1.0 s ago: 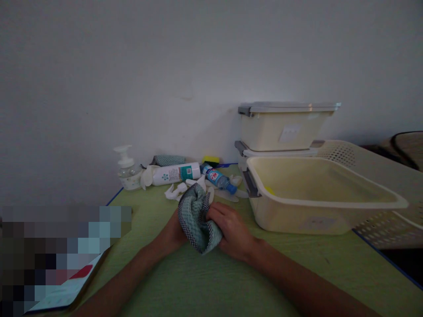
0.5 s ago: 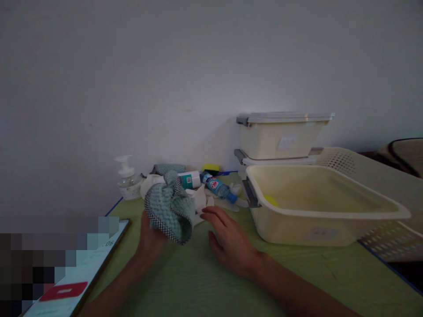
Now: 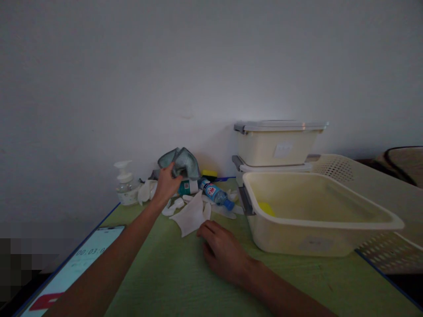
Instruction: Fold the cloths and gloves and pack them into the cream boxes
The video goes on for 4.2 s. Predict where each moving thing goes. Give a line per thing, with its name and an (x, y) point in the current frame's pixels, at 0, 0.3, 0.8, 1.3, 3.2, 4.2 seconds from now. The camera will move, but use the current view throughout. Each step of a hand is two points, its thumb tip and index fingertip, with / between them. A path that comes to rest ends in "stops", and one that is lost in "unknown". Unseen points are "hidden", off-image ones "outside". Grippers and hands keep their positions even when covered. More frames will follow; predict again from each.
white cotton glove: (191, 215) (203, 210) (198, 218) (197, 227) (196, 237) (177, 244)
left hand: (180, 175)/(178, 164) (200, 223)/(204, 208) (194, 221)/(196, 221) (193, 213)/(196, 214) (187, 212)/(191, 220) (205, 241)/(207, 223)
right hand: (208, 246)/(195, 239) (212, 236)/(202, 229) (217, 230)/(208, 215) (213, 214)/(207, 212) (214, 214)/(210, 210) (213, 242)/(202, 224)

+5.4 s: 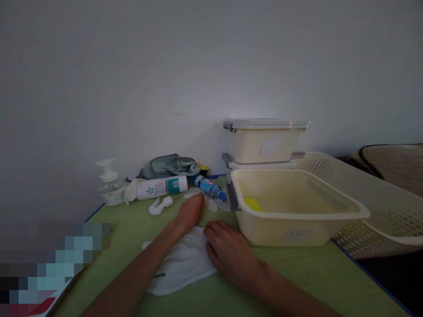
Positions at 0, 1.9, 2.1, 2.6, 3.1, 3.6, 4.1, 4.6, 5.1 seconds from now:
green patterned cloth: (172, 165) (172, 165) (172, 165) (172, 165) (172, 165) (172, 165) (174, 167) (170, 139) (208, 183)
translucent latex glove: (208, 201) (175, 260) (168, 263) (142, 200) (188, 211) (204, 200) stops
right hand: (210, 242)/(205, 240) (207, 237)/(200, 238) (206, 239)/(204, 241) (203, 255)/(187, 256) (202, 260)/(189, 261) (202, 265)/(188, 266) (201, 268)/(187, 271) (200, 271)/(188, 272) (194, 278)/(188, 274)

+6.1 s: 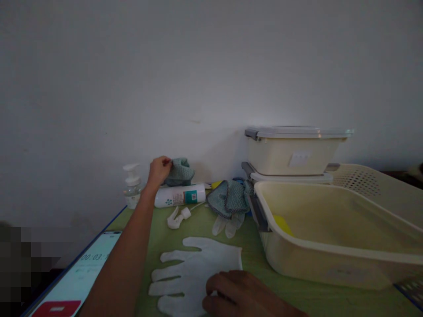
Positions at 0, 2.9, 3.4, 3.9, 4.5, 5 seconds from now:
green patterned cloth: (178, 172) (211, 209) stops
white cotton glove: hidden hidden (181, 162) (208, 259) (216, 264) (217, 264)
right hand: (205, 312)/(207, 304) (210, 316)/(214, 311) (217, 315)/(210, 310) (227, 276)/(204, 258) (236, 281)/(216, 283) (238, 235)/(234, 227)

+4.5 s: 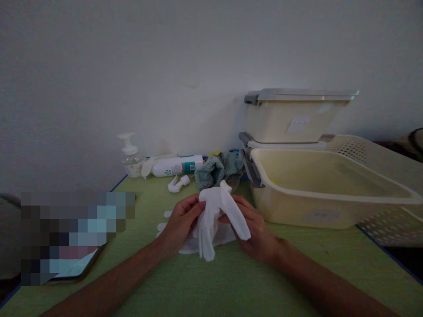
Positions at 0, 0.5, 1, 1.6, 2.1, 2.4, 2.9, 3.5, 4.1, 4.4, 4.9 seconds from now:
white cotton glove: (215, 211) (215, 213) (204, 214) (212, 202) (208, 200) (204, 204) (202, 203) (198, 233) (198, 225) stops
left hand: (213, 202)/(213, 199) (219, 234)/(219, 219) (191, 215)/(199, 196) (188, 184)/(190, 178) (195, 189)/(193, 191) unknown
right hand: (231, 221)/(215, 223) (234, 190)/(231, 185) (228, 213)/(222, 205) (230, 203)/(222, 181) (232, 202)/(223, 179) (230, 203)/(224, 178) (227, 204)/(219, 191) (230, 210)/(227, 207) (230, 210)/(221, 210) (232, 217)/(218, 213) (234, 215)/(217, 207)

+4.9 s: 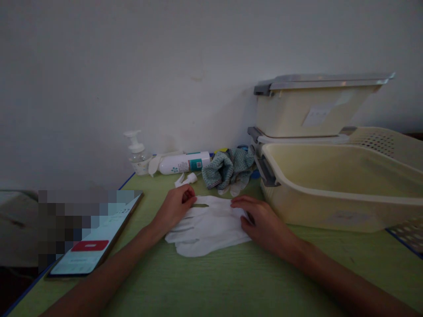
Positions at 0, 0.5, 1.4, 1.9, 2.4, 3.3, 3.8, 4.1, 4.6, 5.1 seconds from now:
white cotton glove: (208, 225) (209, 225) (209, 224) (210, 224) (209, 223) (211, 219) (211, 218) (210, 221) (212, 216) (212, 217)
left hand: (197, 197)/(194, 199) (201, 208)/(195, 214) (180, 211)/(177, 215) (179, 203)/(177, 208) (183, 205)/(178, 208) (179, 215)/(175, 214) (180, 209)/(176, 212) (180, 217)/(174, 218) (182, 205)/(179, 204) (178, 220)/(176, 221)
right hand: (244, 216)/(226, 207) (245, 217)/(229, 207) (244, 216)/(230, 209) (244, 217)/(230, 210) (244, 217)/(232, 212) (246, 216)/(234, 215) stops

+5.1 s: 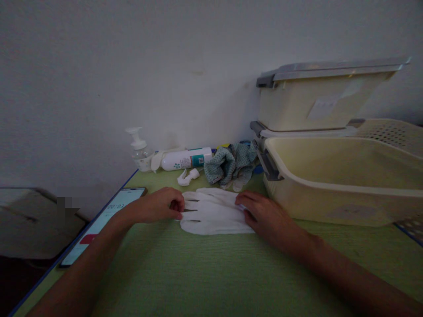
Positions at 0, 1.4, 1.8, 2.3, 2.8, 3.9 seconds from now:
white cotton glove: (215, 215) (215, 215) (215, 215) (213, 223) (210, 255) (194, 254)
white cotton glove: (215, 211) (216, 211) (216, 212) (213, 220) (210, 251) (208, 248)
left hand: (181, 215)/(179, 215) (188, 218)/(189, 223) (186, 221)/(186, 223) (178, 221)/(182, 225) (213, 206)/(219, 203) (206, 203)/(215, 202)
right hand: (248, 211)/(237, 210) (248, 211)/(237, 211) (248, 211)/(237, 211) (241, 226)/(242, 230) (241, 264)/(246, 273) (220, 274)/(225, 284)

